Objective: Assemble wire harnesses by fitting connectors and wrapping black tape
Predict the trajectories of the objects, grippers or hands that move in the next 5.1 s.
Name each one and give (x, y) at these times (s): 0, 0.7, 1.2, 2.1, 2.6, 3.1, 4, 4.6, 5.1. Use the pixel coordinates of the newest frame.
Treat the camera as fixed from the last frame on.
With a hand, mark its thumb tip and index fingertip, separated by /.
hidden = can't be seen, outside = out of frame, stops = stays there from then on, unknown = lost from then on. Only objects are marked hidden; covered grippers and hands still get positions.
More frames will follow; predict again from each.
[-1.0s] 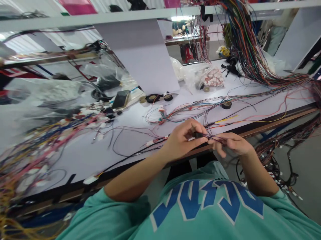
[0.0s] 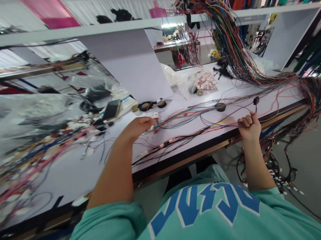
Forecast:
black connector with long thin wires: (256, 101) (262, 103) (271, 98) (304, 96) outside outside (235, 103) (260, 121) (275, 116)
left hand: (156, 123)/(155, 126) (103, 126)/(90, 139) (144, 81)/(141, 85) (204, 120)/(200, 121) (201, 115)/(198, 117) (214, 109)/(214, 108) (232, 107)/(234, 106) (227, 103)/(229, 103) (226, 103)/(226, 101)
right hand: (255, 110)/(251, 114) (261, 111)/(258, 115) (265, 109)/(264, 112) (306, 101)/(303, 101) unknown

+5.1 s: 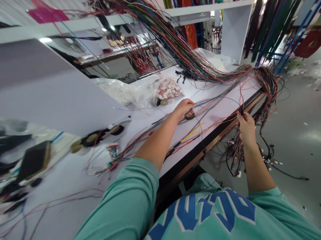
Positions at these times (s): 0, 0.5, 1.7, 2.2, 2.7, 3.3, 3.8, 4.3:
black connector with long thin wires: (241, 111) (245, 113) hidden hidden (131, 46) outside outside outside
left hand: (194, 108)/(194, 106) (161, 109)/(162, 108) (155, 143)/(152, 135) unknown

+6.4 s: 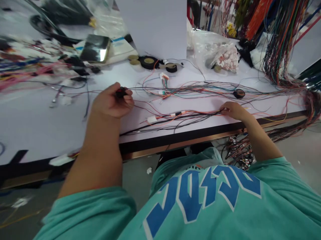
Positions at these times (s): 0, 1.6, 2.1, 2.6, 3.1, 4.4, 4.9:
black connector with long thin wires: (120, 93) (125, 95) (126, 95) (126, 95) (130, 95) (121, 82) (129, 84)
left hand: (119, 88)/(122, 88) (128, 94)/(125, 91) unknown
right hand: (222, 112)/(219, 112) (232, 115)/(232, 117) (237, 114)/(236, 115) (238, 116)/(237, 118) (238, 120)/(238, 121) unknown

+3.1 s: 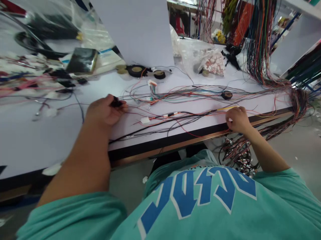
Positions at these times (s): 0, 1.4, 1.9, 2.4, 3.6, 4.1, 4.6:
black connector with long thin wires: (116, 103) (105, 92) (114, 93) hidden (138, 101) (138, 101) (142, 103)
thin red wire: (211, 135) hidden hidden hidden (174, 129) (176, 129) (176, 131)
left hand: (112, 100)/(113, 99) (96, 82)/(100, 83) (111, 85)/(112, 85) unknown

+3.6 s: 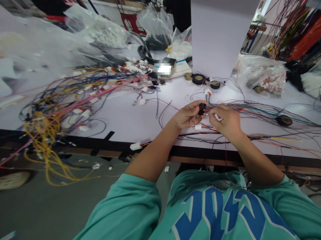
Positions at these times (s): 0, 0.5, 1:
left hand: (204, 108)/(207, 105) (203, 112)/(208, 106) (204, 114)/(210, 109)

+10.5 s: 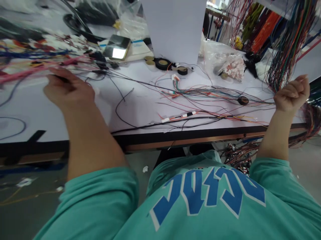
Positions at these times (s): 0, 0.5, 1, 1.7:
black connector with long thin wires: hidden hidden (162, 108) (170, 124)
right hand: (291, 92)/(278, 107) outside/(315, 51) unknown

